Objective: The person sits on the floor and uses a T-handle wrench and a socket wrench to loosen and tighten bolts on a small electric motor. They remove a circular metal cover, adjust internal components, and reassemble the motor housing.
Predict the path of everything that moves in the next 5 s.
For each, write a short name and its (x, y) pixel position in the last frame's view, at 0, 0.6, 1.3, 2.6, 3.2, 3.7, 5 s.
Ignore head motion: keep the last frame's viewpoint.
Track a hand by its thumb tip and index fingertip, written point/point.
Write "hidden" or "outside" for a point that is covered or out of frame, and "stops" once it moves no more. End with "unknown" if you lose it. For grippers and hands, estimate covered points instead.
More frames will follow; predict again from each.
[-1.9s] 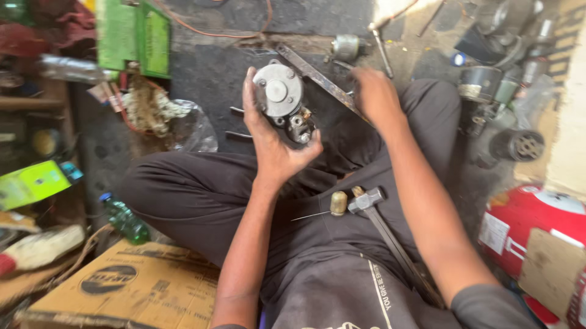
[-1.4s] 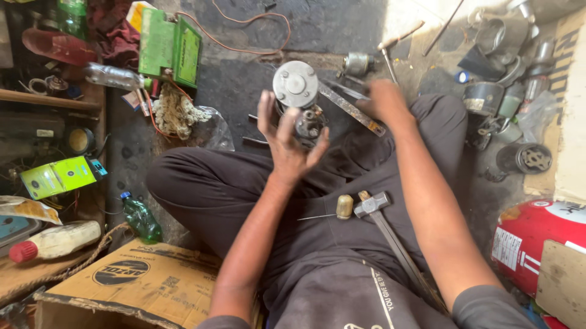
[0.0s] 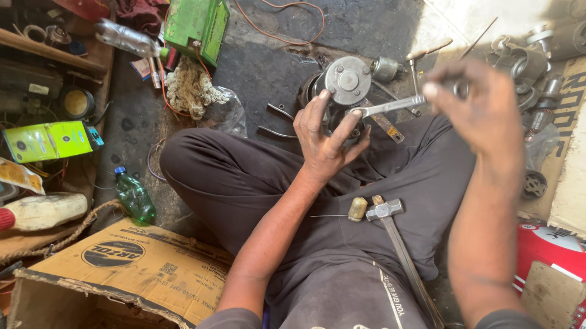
silver double-ended ring spanner: (408, 101) (355, 158) (305, 118) (370, 158) (324, 79) (410, 123) (351, 60)
left hand: (367, 127)/(357, 112) (363, 116)/(350, 108) (369, 126)/(343, 113) (368, 119)/(339, 106) stops
right hand: (426, 95)/(430, 78) (334, 189)/(354, 156) (277, 120)/(274, 107) (375, 197)/(381, 189) (282, 43)/(286, 30) (443, 114)/(459, 108) (318, 1)/outside

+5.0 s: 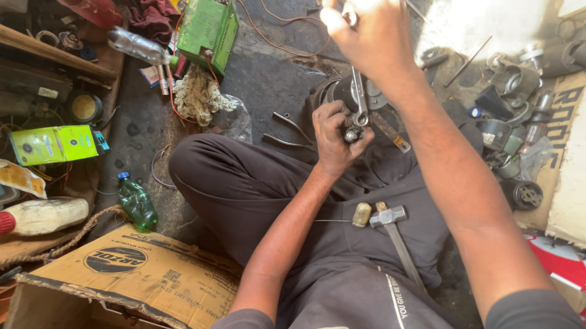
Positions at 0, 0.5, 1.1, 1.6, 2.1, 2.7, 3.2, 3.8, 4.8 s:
silver double-ended ring spanner: (356, 71) (371, 55) (406, 111) (405, 127) (403, 136) (361, 157) (406, 130) (405, 133) (371, 162)
left hand: (373, 129)/(344, 118) (367, 122)/(344, 119) (367, 124)/(353, 116) (368, 123)/(355, 113) (373, 125)/(351, 111) (366, 117)/(349, 108) (367, 119)/(350, 107) (369, 123)/(350, 110) (366, 123)/(351, 107)
right hand: (327, 16)/(330, 12) outside (427, 99)/(439, 94) (400, 126)/(397, 113) (393, 133)/(390, 153) (366, 141)/(352, 162) (392, 122)/(408, 149) (390, 125)/(404, 155) (380, 140)/(362, 160)

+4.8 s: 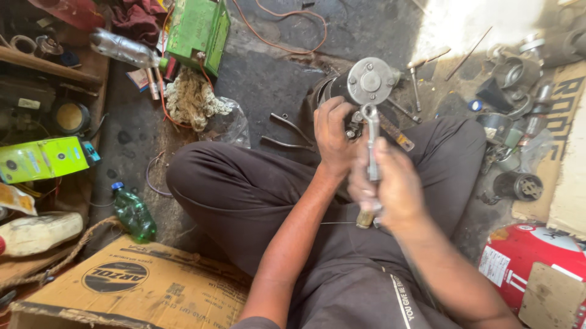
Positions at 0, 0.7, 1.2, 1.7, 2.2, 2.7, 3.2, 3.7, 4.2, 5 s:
silver double-ended ring spanner: (374, 163) (405, 128) (405, 120) (354, 163) (399, 149) (407, 135) (355, 164) (392, 151) (395, 147) (403, 151)
right hand: (383, 140)/(364, 161) (391, 122)/(405, 147) (393, 124)/(404, 137) (362, 150)/(341, 162) (392, 136)/(392, 160) (387, 126)/(398, 149) (366, 148)/(345, 164) (383, 134)/(382, 162) (385, 127)/(384, 156) (393, 137)/(395, 164)

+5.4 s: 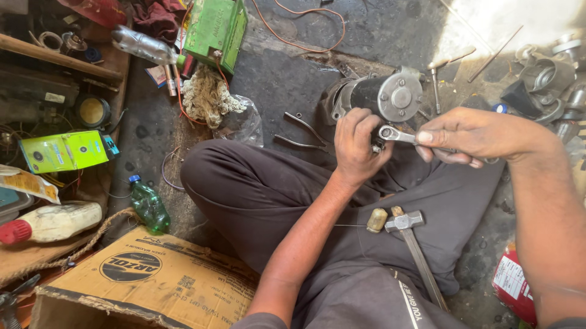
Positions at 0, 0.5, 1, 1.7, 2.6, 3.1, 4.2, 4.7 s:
starter motor with round silver end cover: (381, 104) (373, 99) (369, 98) (373, 99) (375, 95) (372, 100) (374, 97) (375, 95)
silver double-ended ring spanner: (437, 144) (415, 133) (353, 165) (416, 136) (407, 152) (421, 131) (378, 167) (406, 151)
left hand: (388, 131)/(377, 117) (377, 124)/(360, 110) (369, 122)/(354, 107) (377, 123)/(359, 108) (380, 121)/(363, 105) (376, 124)/(359, 109) (375, 125)/(359, 109) (383, 121)/(362, 104)
right hand: (417, 136)/(432, 160) (401, 125)/(399, 143) (362, 149)/(344, 152) (397, 128)/(399, 150) (401, 132)/(394, 157) (394, 125)/(410, 149) (386, 147)/(365, 160) (392, 132)/(392, 158)

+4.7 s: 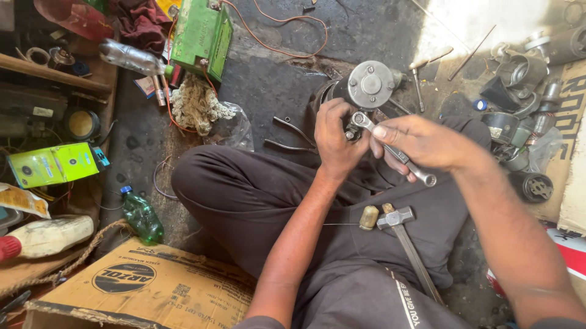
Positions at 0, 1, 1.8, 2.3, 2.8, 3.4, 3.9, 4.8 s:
silver double-ended ring spanner: (394, 149) (406, 146) (367, 165) (400, 146) (404, 140) (375, 156) (404, 142) (372, 159)
right hand: (379, 131)/(381, 157) (389, 134)/(391, 158) (370, 144)/(354, 162) (387, 131)/(389, 156) (385, 128)/(391, 151) (375, 135)/(365, 158) (389, 125)/(392, 151) (377, 135)/(362, 158)

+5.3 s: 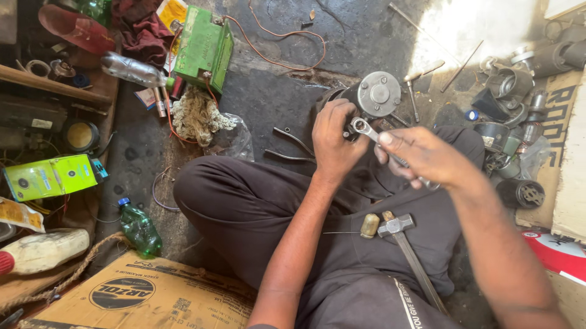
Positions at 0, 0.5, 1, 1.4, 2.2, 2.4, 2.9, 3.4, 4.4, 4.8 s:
starter motor with round silver end cover: (366, 104) (364, 109) (370, 107) (372, 111) (377, 107) (377, 108) (379, 112) (375, 110) (379, 112) (384, 114)
silver double-ended ring spanner: (395, 154) (395, 154) (382, 156) (365, 164) (402, 144) (391, 152) (378, 159) (373, 159) (372, 161) (396, 154)
left hand: (365, 125)/(352, 109) (367, 130)/(352, 114) (362, 128)/(351, 109) (371, 129)/(354, 111) (375, 127)/(359, 106) (370, 126)/(358, 109) (375, 130)/(357, 111) (382, 132)/(355, 109) (379, 131)/(357, 112) (377, 134)/(362, 112)
right hand: (385, 137)/(386, 163) (380, 137)/(382, 163) (369, 140)/(384, 166) (364, 142)/(366, 173) (383, 126)/(405, 154) (381, 130)/(394, 162) (374, 135)/(377, 168) (352, 159)/(363, 175) (378, 145)/(366, 172) (391, 134)/(399, 168)

